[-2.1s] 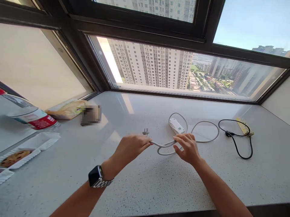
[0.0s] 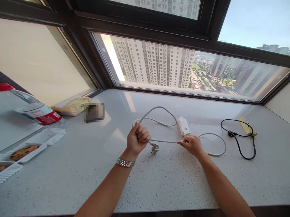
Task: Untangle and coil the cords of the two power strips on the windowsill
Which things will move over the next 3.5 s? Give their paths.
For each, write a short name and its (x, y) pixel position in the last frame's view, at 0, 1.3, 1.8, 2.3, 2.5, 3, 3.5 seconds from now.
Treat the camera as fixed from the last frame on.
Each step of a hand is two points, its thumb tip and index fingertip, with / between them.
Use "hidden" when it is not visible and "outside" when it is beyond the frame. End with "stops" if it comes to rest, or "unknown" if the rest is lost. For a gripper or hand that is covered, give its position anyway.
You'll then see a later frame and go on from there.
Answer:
white power strip with grey cord: (184, 127) (189, 129) stops
left hand: (137, 121)/(138, 133) (150, 127)/(160, 131) (141, 122)/(148, 123) (168, 138)/(171, 130) (176, 155)/(181, 150) (181, 173)/(185, 152) (179, 144)/(176, 152)
right hand: (177, 141)/(186, 146) (166, 152)/(167, 143) (170, 164)/(180, 166) outside (258, 128)/(245, 146) (214, 174)/(223, 176) (223, 137)/(220, 155)

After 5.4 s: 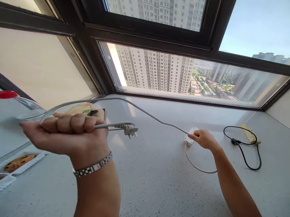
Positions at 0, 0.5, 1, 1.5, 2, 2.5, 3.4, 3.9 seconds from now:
white power strip with grey cord: (190, 137) (195, 138) (194, 137) (196, 138) (197, 130) (209, 146) (177, 138) (199, 145)
right hand: (187, 135)/(198, 141) (193, 154)/(212, 160) (194, 180)/(218, 176) (200, 132)/(197, 131) (203, 120)/(203, 125) (203, 122)/(202, 127) (199, 136)/(204, 144) (202, 135)/(203, 143)

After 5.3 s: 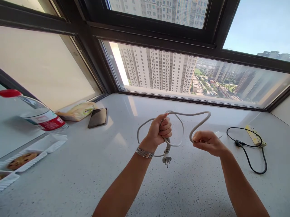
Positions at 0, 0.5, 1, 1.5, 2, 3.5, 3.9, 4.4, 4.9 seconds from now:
white power strip with grey cord: (193, 133) (231, 143) (223, 146) (182, 140) (181, 146) (212, 182) (196, 145) (201, 151) (192, 145)
left hand: (168, 113)/(161, 125) (161, 110)/(157, 132) (145, 113)/(155, 134) (171, 116)/(167, 135) (189, 125)/(187, 138) (214, 174)/(198, 163) (190, 128)/(179, 132) (189, 128)/(183, 125) (181, 129)/(178, 127)
right hand: (193, 144)/(196, 145) (196, 136)/(197, 140) (191, 140)/(192, 147) (189, 142)/(193, 150) (186, 151)/(187, 151) (193, 144)/(191, 142) (204, 135)/(190, 132) (193, 139)/(190, 135) (188, 129)/(186, 137)

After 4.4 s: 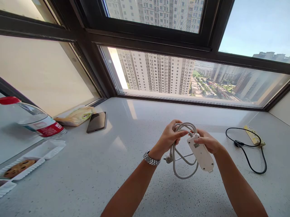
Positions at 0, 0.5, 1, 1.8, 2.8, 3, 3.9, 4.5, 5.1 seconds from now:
white power strip with grey cord: (200, 153) (191, 147) (193, 148) (158, 119) (207, 148) (209, 153) (234, 169) (239, 164) (235, 166)
yellow power strip with black cord: (254, 136) (254, 136) (254, 136) (254, 136) (255, 135) (256, 137) (256, 137) (240, 141) (255, 136)
left hand: (188, 130)/(183, 127) (180, 131)/(178, 129) (197, 165)/(196, 137) (162, 126)/(161, 115) (197, 163)/(203, 146) (199, 173)/(203, 152) (221, 211)/(222, 192) (247, 208)/(242, 186) (207, 168)/(205, 172)
right hand: (193, 141)/(190, 136) (187, 130)/(186, 139) (197, 129)/(196, 135) (199, 128)/(202, 138) (226, 142)/(230, 139) (234, 146)/(239, 143) (235, 143)/(240, 142) (239, 124)/(238, 127) (218, 145)/(216, 137)

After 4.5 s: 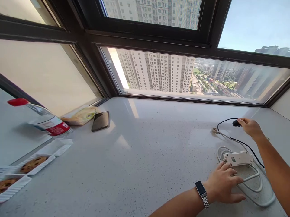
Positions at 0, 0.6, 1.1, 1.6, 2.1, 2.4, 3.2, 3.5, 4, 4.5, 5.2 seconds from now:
white power strip with grey cord: (238, 159) (234, 161) (234, 161) (235, 161) (230, 159) (227, 158) (217, 166) (239, 150) (262, 130) (260, 132) (258, 133)
yellow power strip with black cord: (240, 137) (255, 132) (255, 132) (255, 133) (252, 132) (250, 131) (253, 134) (246, 130) (244, 130) (245, 132) (244, 134)
left hand: (245, 200)/(241, 179) (207, 163)/(205, 167) (205, 158)/(203, 163) (205, 158)/(204, 162) (207, 157)/(206, 158) (211, 158)/(202, 144) (118, 101)/(131, 107) (72, 118)/(96, 128) (106, 127)/(119, 133) (147, 130)/(147, 140) (116, 101)/(125, 117)
right hand: (238, 120)/(238, 123) (218, 141)/(216, 133) (219, 139)/(219, 139) (222, 133)/(223, 134) unknown

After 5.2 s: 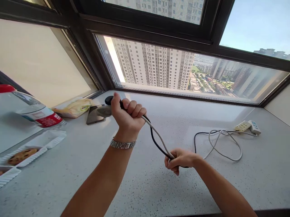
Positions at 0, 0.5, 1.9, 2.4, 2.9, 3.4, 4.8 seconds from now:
yellow power strip with black cord: (242, 127) (244, 127) (235, 135) stops
left hand: (113, 93)/(123, 110) (115, 104)/(106, 119) (186, 122)/(188, 127) (172, 135)/(167, 126) (172, 135)/(166, 140) (162, 131)/(165, 129) (177, 135)/(172, 138)
right hand: (167, 169)/(169, 167) (207, 134)/(216, 136) (185, 136)/(184, 141) (191, 131)/(190, 140) (200, 130)/(197, 130) (190, 140)/(187, 141) (172, 150)/(174, 150)

